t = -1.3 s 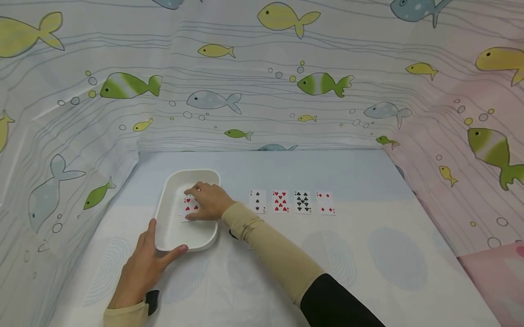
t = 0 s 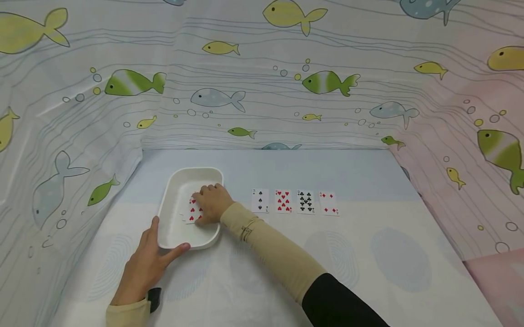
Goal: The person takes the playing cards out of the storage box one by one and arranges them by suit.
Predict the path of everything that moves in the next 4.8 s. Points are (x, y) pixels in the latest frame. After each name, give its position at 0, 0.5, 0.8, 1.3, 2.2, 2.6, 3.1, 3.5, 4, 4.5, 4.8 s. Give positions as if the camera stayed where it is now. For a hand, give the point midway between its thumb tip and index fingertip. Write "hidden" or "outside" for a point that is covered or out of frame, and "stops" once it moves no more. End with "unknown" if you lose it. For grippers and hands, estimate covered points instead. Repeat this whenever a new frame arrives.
six of hearts playing card: (196, 210) (196, 211) (196, 211) (196, 210) (193, 209) (192, 205) (190, 206) (205, 211) (231, 209) (262, 209) (278, 210)
right hand: (189, 209) (190, 210) (190, 210) (189, 210) (186, 208) (183, 205) (182, 206) (196, 212) (223, 211) (255, 211) (271, 212)

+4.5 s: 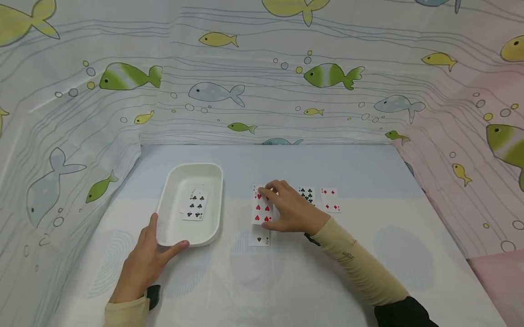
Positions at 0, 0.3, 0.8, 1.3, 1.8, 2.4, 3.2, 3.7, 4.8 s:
six of hearts playing card: (262, 207) (278, 208) (286, 226) stops
right hand: (255, 209) (271, 210) (280, 227) (280, 230) (280, 231) (280, 230) (281, 230) (266, 211) (222, 178)

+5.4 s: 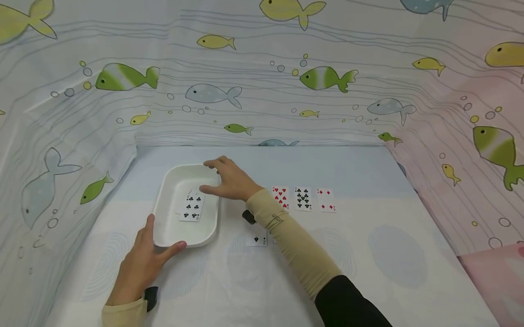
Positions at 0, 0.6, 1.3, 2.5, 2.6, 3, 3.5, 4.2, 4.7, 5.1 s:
six of clubs playing card: (191, 208) (191, 208) (191, 208) (191, 206) (191, 206) (191, 206) (192, 206) (191, 206) (187, 200) (187, 197)
right hand: (196, 177) (184, 177) (174, 201) (180, 206) (180, 206) (181, 205) (181, 205) (181, 204) (174, 200) (176, 196)

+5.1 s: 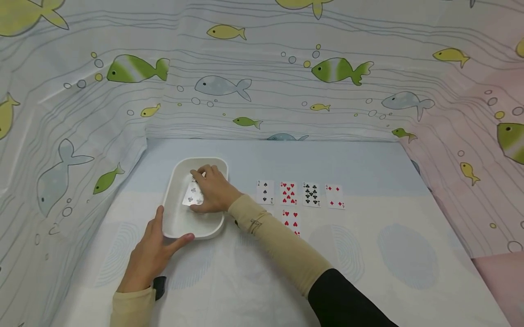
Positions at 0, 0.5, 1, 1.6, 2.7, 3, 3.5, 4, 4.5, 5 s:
six of clubs playing card: (195, 191) (201, 188) (213, 188) (245, 197) (306, 207) (313, 217) (315, 225) stops
right hand: (185, 189) (188, 188) (202, 186) (232, 197) (296, 210) (304, 219) (307, 227) (304, 225) (285, 201) (262, 182)

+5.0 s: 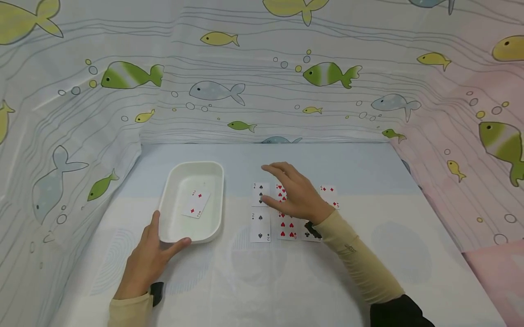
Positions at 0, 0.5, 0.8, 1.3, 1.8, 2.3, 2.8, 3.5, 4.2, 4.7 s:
two of diamonds playing card: (196, 203) (196, 203) (196, 203) (196, 203) (196, 203) (196, 203) (196, 204) (196, 204) (190, 200) (188, 195)
right hand: (258, 183) (237, 170) (223, 171) (202, 172) (187, 181) (182, 193) (187, 203) (187, 201) (183, 198) (181, 195)

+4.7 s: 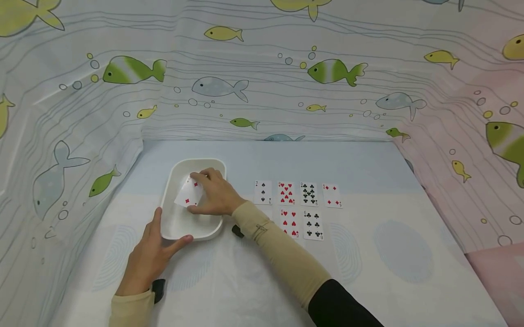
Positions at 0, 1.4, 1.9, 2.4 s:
two of diamonds playing card: (190, 193) (230, 203) (262, 206) (300, 207)
right hand: (183, 192) (223, 203) (255, 208) (294, 209)

